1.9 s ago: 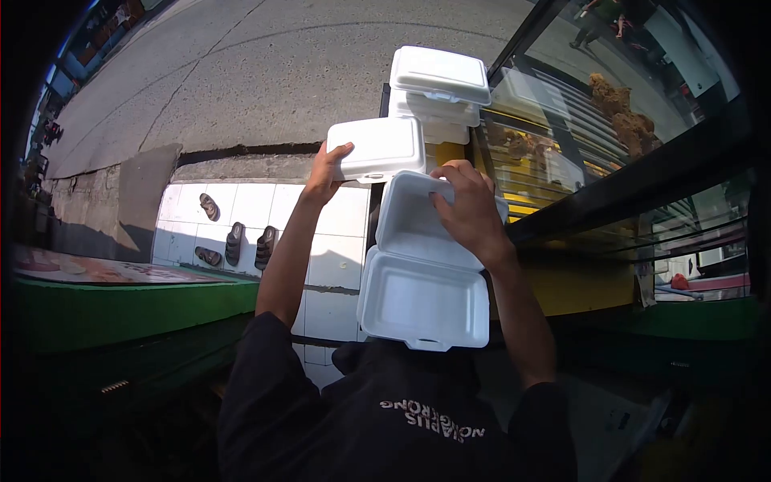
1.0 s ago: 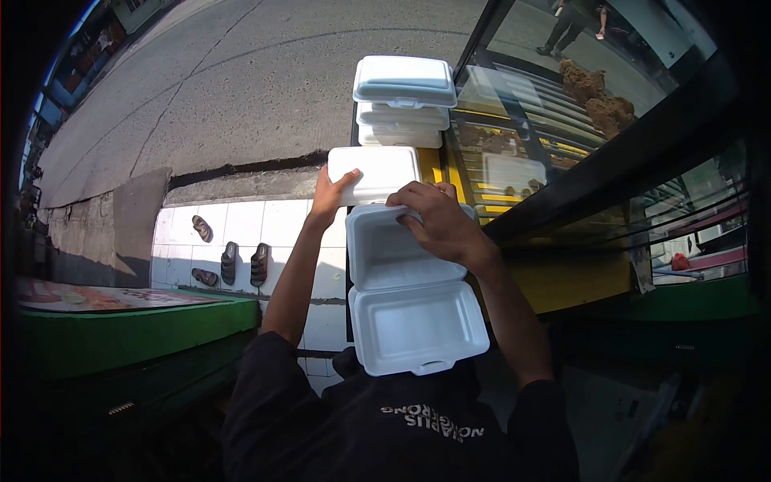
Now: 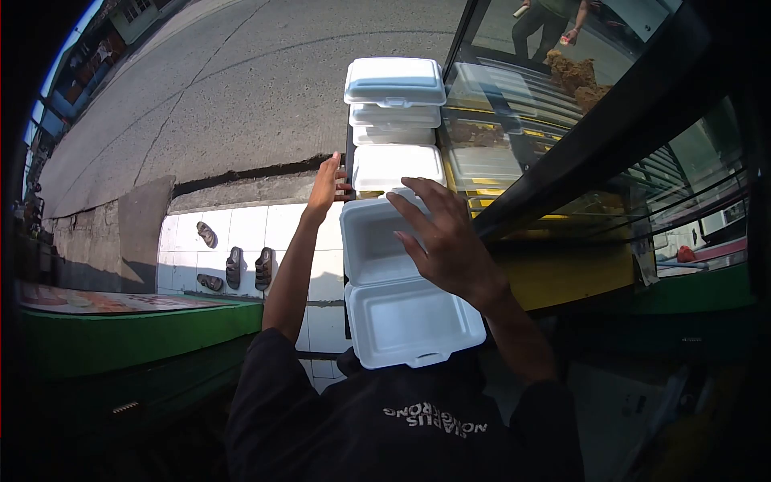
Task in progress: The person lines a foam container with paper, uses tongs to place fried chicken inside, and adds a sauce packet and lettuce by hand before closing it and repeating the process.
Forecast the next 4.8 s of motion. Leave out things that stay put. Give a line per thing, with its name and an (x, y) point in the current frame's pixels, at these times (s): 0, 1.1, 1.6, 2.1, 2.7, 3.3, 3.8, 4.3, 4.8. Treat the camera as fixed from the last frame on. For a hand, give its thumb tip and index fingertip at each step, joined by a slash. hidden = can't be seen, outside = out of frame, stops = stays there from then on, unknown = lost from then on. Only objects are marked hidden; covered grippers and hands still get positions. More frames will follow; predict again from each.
white foam clamshell box: (407, 281) (422, 293) (466, 344) (601, 348) (584, 307) (576, 290) (589, 283) stops
sliding glass door: hidden hidden hidden hidden (659, 202) (659, 202) (659, 202) (661, 197) (632, 190)
left hand: (337, 154)/(335, 159) (420, 360)/(343, 350) (467, 367)/(377, 404) (534, 406)/(487, 460) unknown
right hand: (402, 234)/(397, 201) (447, 349)/(442, 340) (535, 364)/(537, 351) (613, 418)/(602, 394) (594, 331)/(591, 296) (596, 291)/(594, 285) (604, 278)/(600, 271) (680, 229)/(691, 221) (670, 228)/(681, 216)

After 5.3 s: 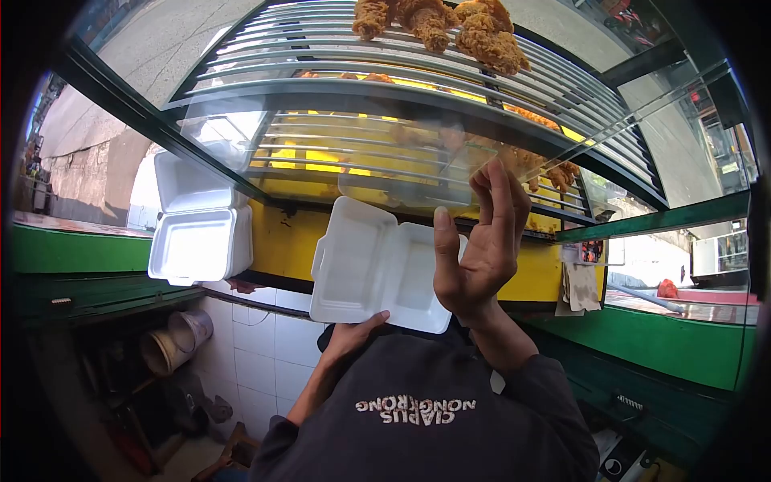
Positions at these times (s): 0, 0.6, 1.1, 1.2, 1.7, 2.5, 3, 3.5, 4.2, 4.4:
white foam clamshell box: (385, 268) (395, 274) (466, 287) (478, 288) (486, 277) (497, 275) (502, 273) (505, 277) (452, 287) (444, 288)
brown paper liner: (581, 287) (581, 287) (581, 287) (583, 285) (590, 276) (535, 281) (525, 286) (512, 298) (475, 301) (468, 302)
metal tongs with green grips: (493, 207) (493, 207) (493, 207) (493, 207) (493, 207) (493, 207) (493, 207) (493, 207) (493, 207) (469, 203)
sliding glass door: (361, 127) (400, 129) stops
left hand: (387, 313)/(378, 305) (395, 316)/(384, 306) (463, 325)/(450, 318) (476, 325)/(462, 316) (476, 307)/(461, 292) (493, 306)/(484, 304) (496, 309)/(487, 299) (504, 314)/(497, 299) (456, 330)/(453, 317) (445, 335)/(442, 323)
right hand: (453, 214)/(505, 166) (473, 244)/(494, 215) (582, 314)/(583, 295) (586, 314)/(587, 295) (599, 297)/(597, 290) (521, 324)/(520, 305) (516, 325)/(510, 308) (524, 305)/(525, 274) (500, 230)/(512, 200) (477, 212)/(489, 178)

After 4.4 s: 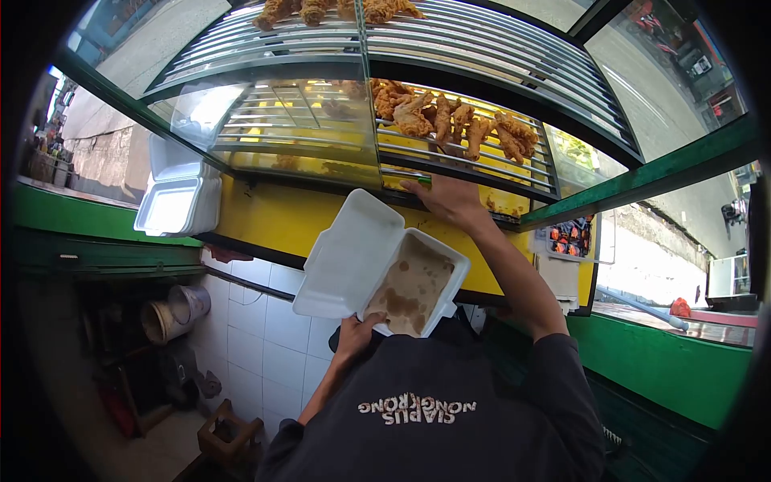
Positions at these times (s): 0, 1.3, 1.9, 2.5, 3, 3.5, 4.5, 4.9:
white foam clamshell box: (383, 265) (347, 243) (341, 241) (341, 242) (339, 238) (340, 244) (345, 246) (352, 248)
brown paper liner: (412, 284) (377, 254) (373, 249) (373, 249) (372, 248) (374, 261) (373, 274) (379, 274)
metal tongs with green grips: (412, 177) (465, 152) (454, 162) (452, 152) (452, 134) (472, 152) (440, 223) (444, 257)
fried chicken piece: (412, 119) (412, 119) (412, 119) (412, 119) (393, 135) (408, 128) (368, 241) (390, 246)
left hand: (378, 316)/(379, 303) (349, 299)/(350, 288) (341, 296)/(349, 288) (343, 294)/(350, 287) (344, 297)/(352, 290) (351, 307)/(345, 301) (343, 304)/(342, 301) (350, 304)/(349, 300)
right hand: (407, 181)/(431, 149) (480, 185)/(512, 178) (469, 201)/(500, 174) (472, 192)/(486, 154) (479, 152)/(463, 119) (518, 189)/(509, 152) (477, 221)/(455, 203) (476, 276)/(474, 253)

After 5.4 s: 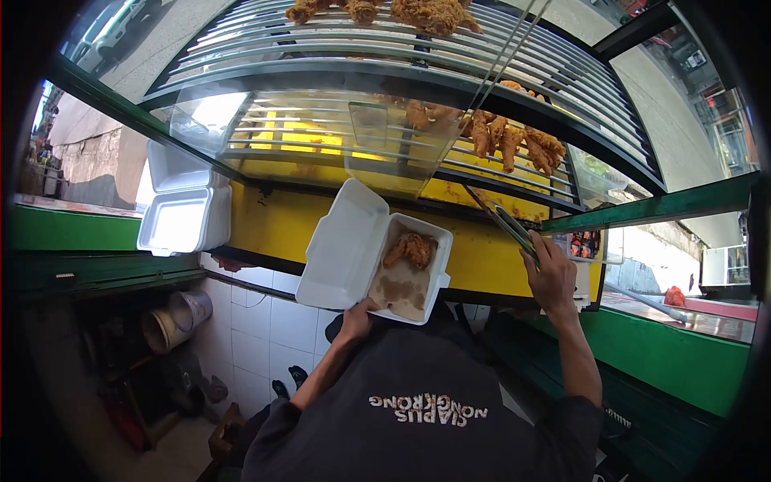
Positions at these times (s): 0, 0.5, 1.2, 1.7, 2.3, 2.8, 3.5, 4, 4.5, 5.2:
white foam clamshell box: (375, 255) (375, 253) (366, 268) (385, 259) (423, 265) (424, 264) (443, 260) (447, 262) (450, 260) (476, 270)
brown paper liner: (405, 280) (402, 281) (397, 285) (408, 286) (447, 288) (453, 284) (469, 286) (466, 288) (464, 284) (492, 292)
metal tongs with green grips: (506, 223) (449, 189) (476, 193) stops
fried chicken piece: (410, 249) (407, 250) (412, 254) (416, 257) (455, 258) (457, 253) (472, 255) (478, 258) (478, 254) (505, 265)
black and red sauce packet: hidden hidden hidden hidden hidden (595, 222) (604, 244) (501, 304) (479, 289) (507, 303)
sliding glass door: (319, 108) (319, 108) (337, 91) (438, 101) (531, 154) (509, 128) stops
left hand: (378, 313)/(373, 308) (376, 310)/(371, 305) (373, 311)/(370, 308) (376, 313)/(374, 310) (419, 316)/(416, 316) (423, 315)/(424, 312) (451, 320)/(441, 315) (450, 320)/(441, 315) (443, 314)/(443, 308) (472, 321)/(473, 324)
right hand: (524, 255)/(530, 233) (445, 193)/(453, 160) (349, 137)/(351, 99) (501, 169)/(531, 136) (605, 212)/(631, 202) (598, 221)/(597, 213) (610, 250)/(609, 241) (518, 303)/(507, 298) (571, 278)/(568, 273) (587, 165)/(591, 153)

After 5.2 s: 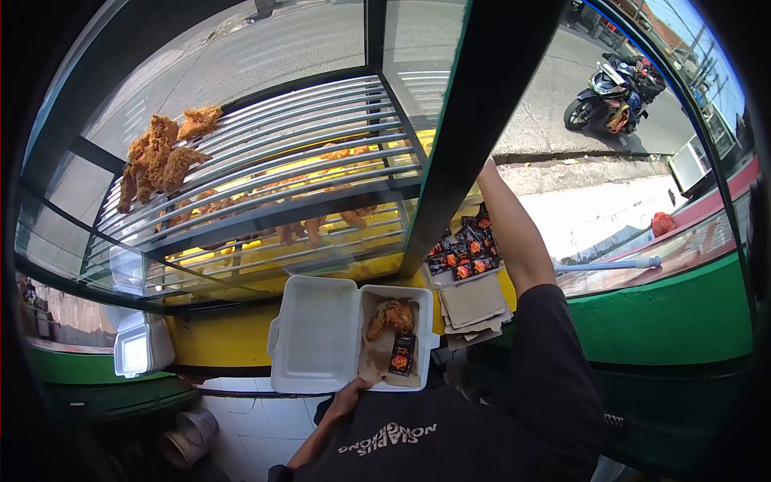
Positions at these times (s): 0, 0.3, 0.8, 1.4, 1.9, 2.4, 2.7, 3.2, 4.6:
white foam clamshell box: (354, 335) (353, 336) (352, 332) (357, 326) (360, 324) (350, 325) (352, 323) (330, 335) (266, 350)
brown paper liner: (381, 349) (379, 349) (379, 347) (383, 346) (386, 352) (405, 365) (403, 364) (399, 363) hidden
fried chicken piece: (392, 318) (390, 315) (390, 312) (393, 309) (392, 304) (387, 305) (389, 308) (370, 312) hidden
green lettuce leaf: hidden hidden (462, 161) (493, 174) (387, 344) (369, 352) (360, 360) (369, 354) hidden
left hand: (366, 383)/(372, 385) (366, 386)/(371, 385) (368, 383)/(368, 380) (370, 382)/(376, 376) (382, 383)/(383, 376) (372, 386)/(377, 381) (374, 380)/(379, 381) (361, 384)/(363, 382) (281, 386)/(268, 364)
right hand: (455, 172)/(456, 157) (456, 157)/(454, 144) (466, 154)/(459, 142) (492, 180)/(486, 165) (410, 348)/(393, 328) (387, 361)/(380, 337) (379, 367)/(368, 352) (386, 337)/(380, 329) (295, 342)/(297, 339)

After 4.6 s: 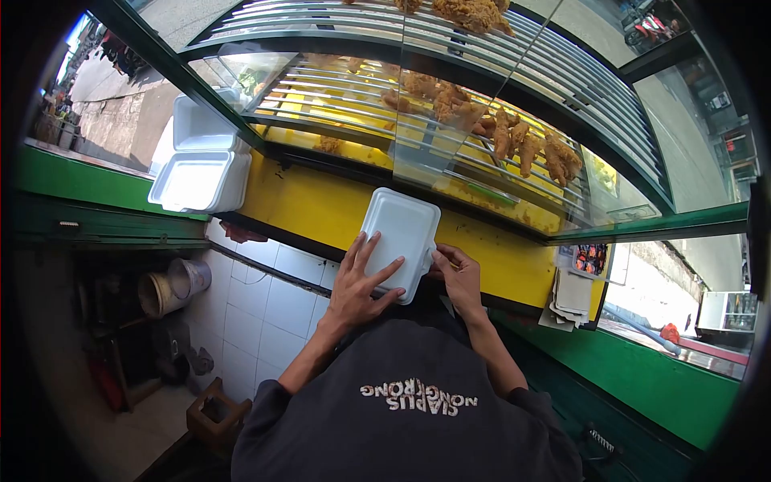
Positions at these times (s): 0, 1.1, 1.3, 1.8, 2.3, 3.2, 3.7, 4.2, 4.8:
white foam clamshell box: hidden hidden hidden hidden hidden hidden (172, 78) (231, 69) (244, 83)
white foam clamshell box: (399, 245) (401, 241) (390, 239) (372, 228) (320, 234) (138, 73) (182, 36) (188, 41) (209, 59)
left hand: (400, 291)/(404, 262) (410, 296)/(412, 249) (374, 289)/(400, 255) (328, 237)/(340, 207) (275, 240)/(266, 209) (123, 70)/(149, 54) (168, 26)/(194, 28) (219, 60)/(230, 55) (232, 84)/(239, 75)
right hand: (437, 251)/(432, 247) (434, 229)/(444, 212) (417, 230)/(437, 209) (409, 238)/(422, 232) (375, 237)/(385, 225) (151, 101)/(130, 59) (193, 56)/(166, 32) (197, 56)/(186, 28) (216, 76)/(213, 46)

